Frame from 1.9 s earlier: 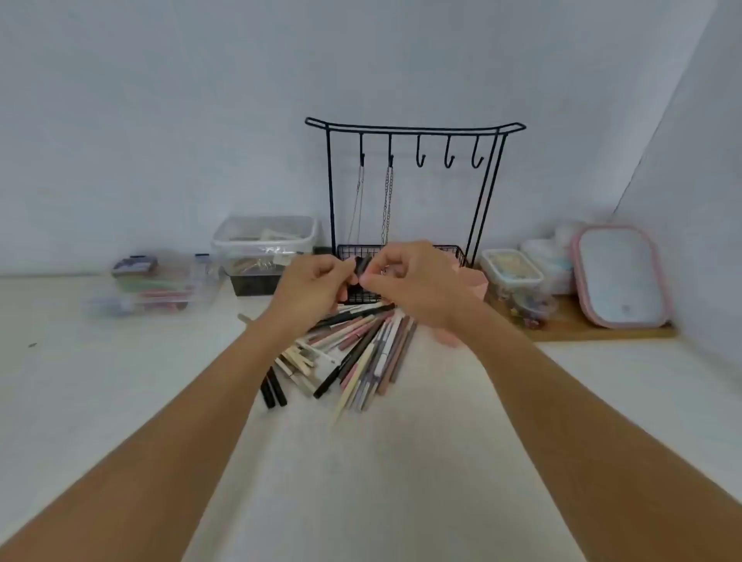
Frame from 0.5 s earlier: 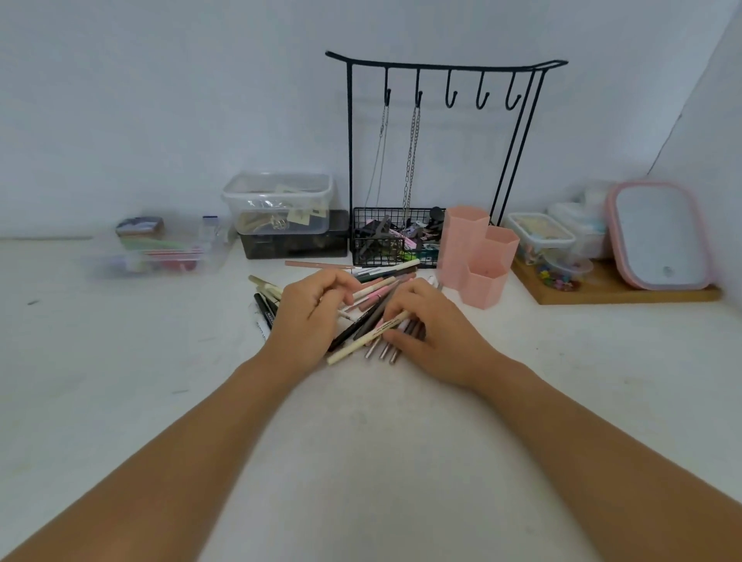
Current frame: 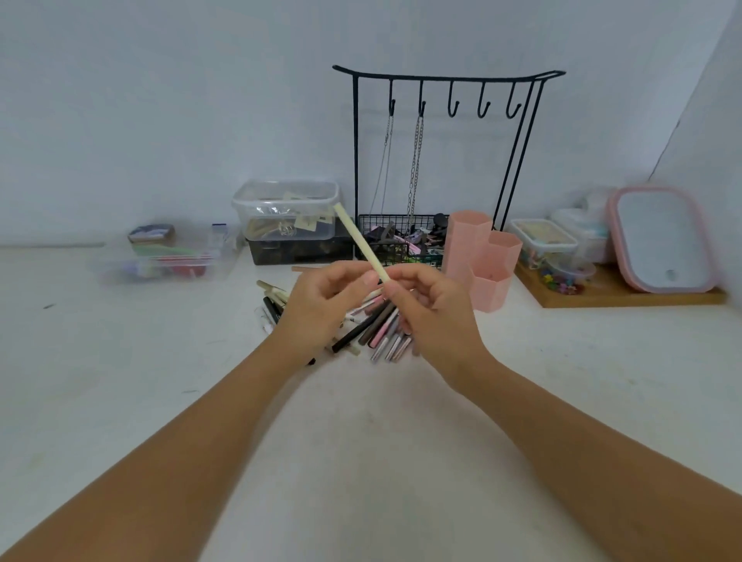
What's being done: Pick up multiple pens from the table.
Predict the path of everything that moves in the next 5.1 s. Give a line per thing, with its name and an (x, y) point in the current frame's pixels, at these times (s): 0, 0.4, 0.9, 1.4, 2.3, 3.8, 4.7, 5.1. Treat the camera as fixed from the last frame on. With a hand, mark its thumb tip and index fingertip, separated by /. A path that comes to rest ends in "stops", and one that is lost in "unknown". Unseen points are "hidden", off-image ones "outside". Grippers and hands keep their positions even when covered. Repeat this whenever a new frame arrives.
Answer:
cream pen: (363, 246) (285, 215) (289, 235) (302, 234) (340, 232) (340, 237) (323, 243) (325, 234)
gray pen: hidden hidden hidden (450, 299) (332, 243) (330, 243) (322, 248) (334, 240)
dusty pink pen: hidden hidden hidden (430, 332) (499, 350) (339, 242) (330, 245) (340, 244)
slim gray pen with rose gold tip: hidden hidden (414, 330) (414, 330) (414, 330) (414, 330) (430, 345) (407, 240)
left hand: (377, 273)/(378, 268) (302, 236)/(321, 258) (301, 257)/(303, 284) (316, 255)/(319, 277) (349, 253)/(343, 281) (355, 260)/(368, 283) (357, 261)/(339, 300) (358, 256)/(358, 281)
right hand: (391, 284)/(383, 273) (428, 307)/(412, 291) (434, 338)/(423, 331) (431, 292)/(420, 284) (488, 320)/(511, 317) (342, 303)/(349, 314) (446, 341)/(435, 335) (419, 255)/(412, 253)

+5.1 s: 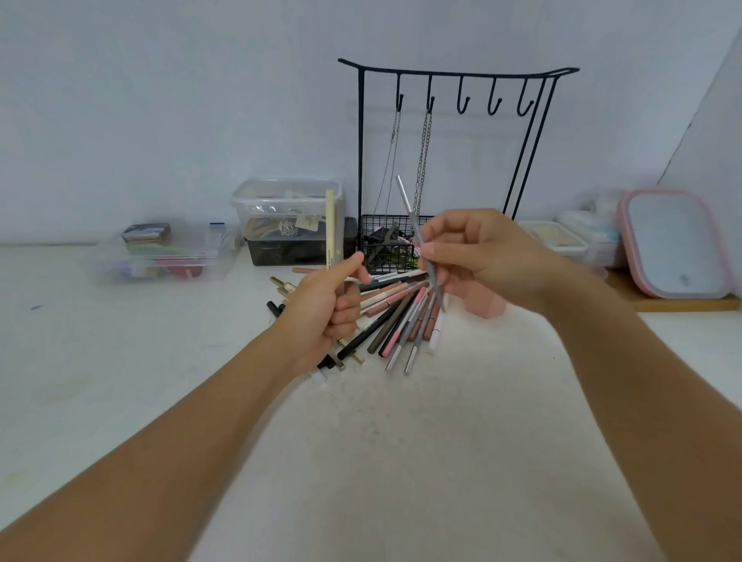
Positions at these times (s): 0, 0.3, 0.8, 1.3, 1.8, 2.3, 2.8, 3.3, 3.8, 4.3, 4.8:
cream pen: (330, 234) (337, 241) (356, 249) (319, 236) (336, 239) (354, 243) (359, 255) (348, 252) (336, 249) (334, 248) (351, 249)
dusty pink pen: (345, 244) (353, 243) (342, 241) (331, 239) (347, 241) (363, 243) hidden hidden hidden (344, 248) hidden
slim gray pen with rose gold tip: (420, 241) (374, 266) (362, 255) (312, 229) (337, 240) (348, 237) (354, 253) (342, 238) hidden hidden hidden
white pen: (436, 334) (436, 334) (436, 334) (436, 334) (442, 339) (413, 233) (377, 254) (362, 248) (365, 249) (367, 247) (370, 245)
rose brown pen: (432, 317) (432, 317) (432, 317) (432, 317) (432, 317) (432, 317) (432, 317) (432, 317) (440, 325) (431, 272) (389, 257)
left hand: (363, 258)/(363, 284) (366, 257)/(375, 291) (406, 293)/(391, 303) (359, 259)/(329, 293) (368, 263)/(357, 286) (381, 263)/(371, 296) (409, 299)/(389, 310) (386, 269)/(357, 296) (377, 269)/(350, 302) (377, 266)/(361, 298) (384, 259)/(382, 305)
right hand: (428, 257)/(420, 255) (373, 271)/(370, 273) (360, 275)/(365, 275) (442, 324)/(434, 313) (445, 336)/(432, 330) (408, 233)/(401, 225) (371, 270)/(376, 252) (436, 302)/(434, 296) (444, 327)/(431, 320) (433, 274)/(425, 269) (386, 254)/(383, 242)

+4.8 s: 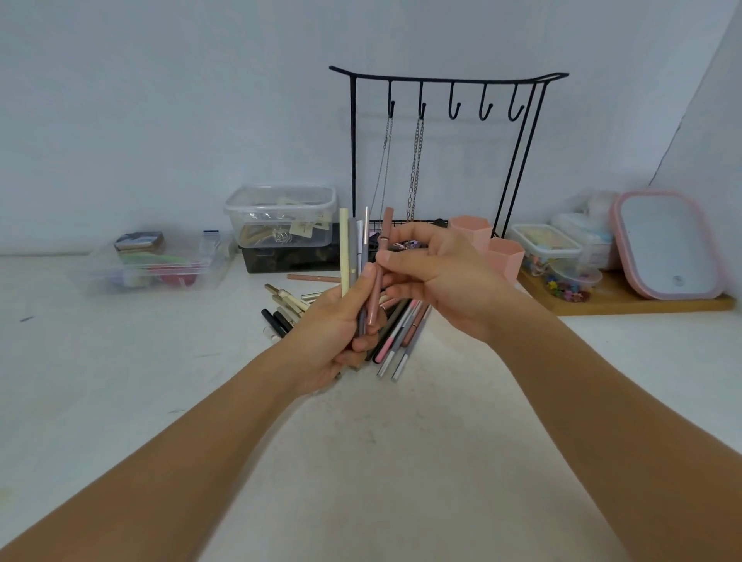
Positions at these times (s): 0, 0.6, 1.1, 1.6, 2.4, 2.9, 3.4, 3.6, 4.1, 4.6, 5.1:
cream pen: (344, 255) (326, 248) (317, 251) (323, 253) (351, 264) (333, 256) (323, 254) (330, 256) (339, 260) (343, 264) (310, 248)
rose brown pen: (380, 264) (350, 249) (335, 252) (341, 257) (352, 258) (358, 259) (351, 259) (357, 259) (363, 268) hidden hidden
slim gray pen with silver tip: (394, 345) (394, 345) (394, 345) (394, 345) (380, 276) (366, 255) (356, 250) (363, 250) hidden hidden hidden
rose brown pen: (414, 324) (414, 324) (414, 324) (414, 324) (414, 324) (414, 324) (454, 342) (446, 316) (388, 265) (369, 273) (336, 249)
slim gray pen with silver tip: (408, 348) (408, 348) (408, 348) (418, 361) (424, 355) stops
left hand: (378, 265)/(377, 311) (377, 267)/(357, 300) (367, 267)/(350, 301) (376, 276)/(355, 307) (407, 303)/(388, 314) (384, 280)/(377, 292) (380, 275)/(356, 310) (383, 277)/(359, 309) (383, 274)/(382, 314) (403, 304)/(385, 312) (363, 255)/(346, 294)
right hand: (380, 259)/(377, 247) (397, 267)/(399, 267) (422, 340)/(409, 328) (425, 357)/(413, 347) (385, 276)/(377, 272) (461, 316)/(453, 314) (461, 346)/(445, 342) (446, 325)/(435, 323) (391, 246)/(387, 247) (366, 274)/(369, 265) (445, 336)/(432, 325)

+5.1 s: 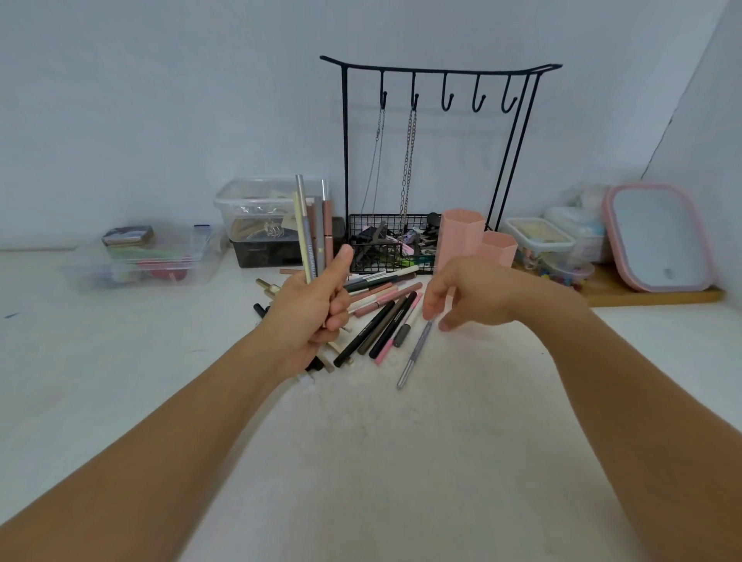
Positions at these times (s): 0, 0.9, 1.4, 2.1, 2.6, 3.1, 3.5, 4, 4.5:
cream pen: (301, 241) (321, 247) (334, 249) hidden hidden hidden (325, 255) (329, 255) (366, 267)
rose brown pen: (327, 241) (351, 258) (355, 262) (331, 256) (337, 262) (333, 246) (344, 266) hidden hidden
slim gray pen with silver tip: (417, 349) (380, 258) (364, 265) (339, 248) (343, 252) (347, 257) (351, 260) hidden hidden
white pen with gray cap: (409, 321) (409, 321) (409, 321) (409, 321) (416, 329) (376, 247) (375, 256) (363, 282) hidden
left hand: (355, 248)/(338, 287) (374, 275)/(372, 296) (382, 283)/(384, 303) (359, 262)/(354, 269) (368, 271)/(355, 286) (366, 264)/(363, 287) (373, 262)/(380, 287) (390, 289)/(382, 297) (392, 311)/(393, 264)
right hand: (438, 329)/(425, 319) (380, 265)/(376, 270) (368, 277)/(364, 278) (427, 322)/(412, 314) (422, 326)/(410, 324) (374, 245)/(373, 244) (373, 255)/(374, 248) (363, 273)/(363, 265) (340, 254)/(343, 286)

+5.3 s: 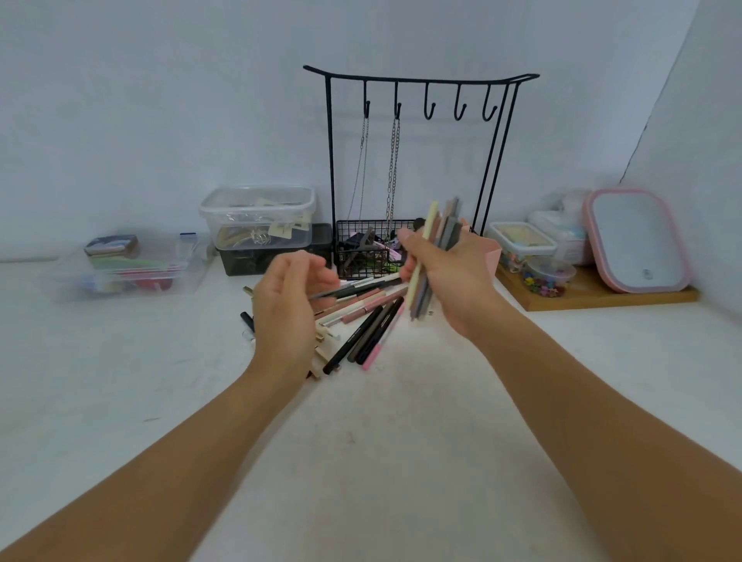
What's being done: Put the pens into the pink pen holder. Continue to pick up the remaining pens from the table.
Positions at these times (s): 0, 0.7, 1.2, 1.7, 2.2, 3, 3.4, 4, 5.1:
pink pen holder: (482, 260) (447, 274) (449, 279) (458, 290) (449, 289) (448, 264) stops
cream pen: (421, 257) (468, 291) (527, 202) (480, 237) (469, 253) hidden hidden hidden hidden
pink and white pen: (384, 336) (384, 336) (384, 336) (384, 336) (384, 336) (384, 336) (379, 346) (381, 357) (317, 243)
left hand: (306, 259)/(327, 263) (321, 272)/(334, 291) (321, 273)/(336, 289) (324, 272)/(339, 289) (326, 271)/(340, 291) (314, 266)/(323, 285) (312, 267)/(321, 284) (279, 262)/(293, 282) (320, 269)/(335, 282)
right hand: (402, 232)/(408, 239) (443, 284)/(455, 277) (524, 171)/(523, 188) (464, 222)/(463, 240) (455, 299)/(450, 267) (378, 317)/(357, 306) (390, 343)/(374, 334) (386, 362)/(372, 354) (357, 276)/(361, 260)

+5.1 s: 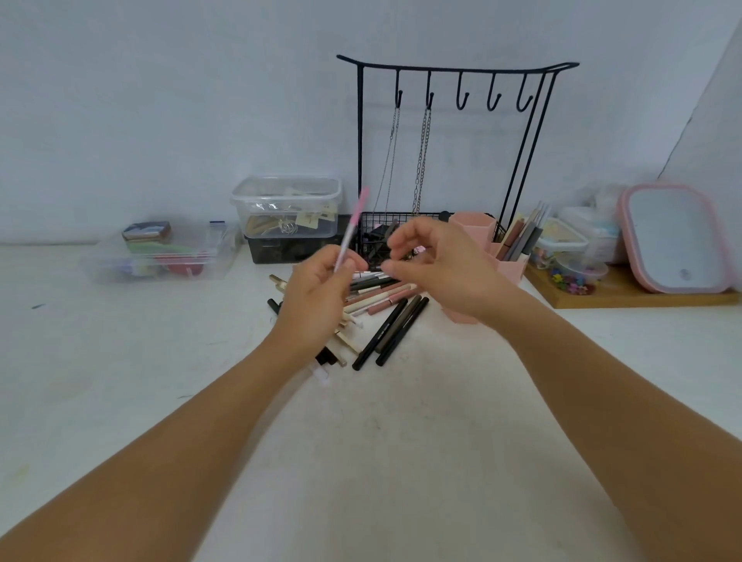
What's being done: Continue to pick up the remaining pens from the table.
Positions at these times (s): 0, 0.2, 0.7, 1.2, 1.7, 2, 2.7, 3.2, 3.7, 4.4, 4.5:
pink and white pen: (350, 231) (306, 220) (311, 224) (355, 226) (335, 221) (292, 217) (343, 240) (352, 263) (309, 219) (344, 232) (347, 229)
black pen: (402, 331) (402, 331) (404, 344) (382, 261) (345, 224) (301, 222) (350, 258) (363, 272) (299, 227) (352, 244) (355, 243)
black pen: (380, 334) (380, 334) (380, 334) (380, 334) (380, 334) (379, 336) (387, 282) (377, 268) (288, 229) (360, 243) (365, 238)
dark gray-brown pen: (397, 326) (397, 326) (397, 326) (397, 326) (397, 326) (397, 326) (397, 326) (391, 323) (387, 321) (393, 270) (398, 262)
left hand: (348, 258)/(363, 271) (312, 241)/(322, 265) (321, 252)/(326, 275) (362, 261)/(376, 278) (357, 242)/(349, 279) (318, 234)/(314, 275) (361, 263)/(381, 286) (376, 267)/(399, 286) (328, 248)/(313, 274) (374, 262)/(388, 300) (375, 263)/(390, 296)
right hand: (385, 266)/(388, 250) (417, 330)/(405, 317) (410, 342)/(398, 335) (388, 250)/(385, 247) (390, 257)/(385, 263) (392, 332)/(371, 321) (402, 270)/(383, 267) (388, 263)/(348, 208) (402, 319)/(388, 314) (401, 272)/(387, 248) (404, 264)/(388, 236)

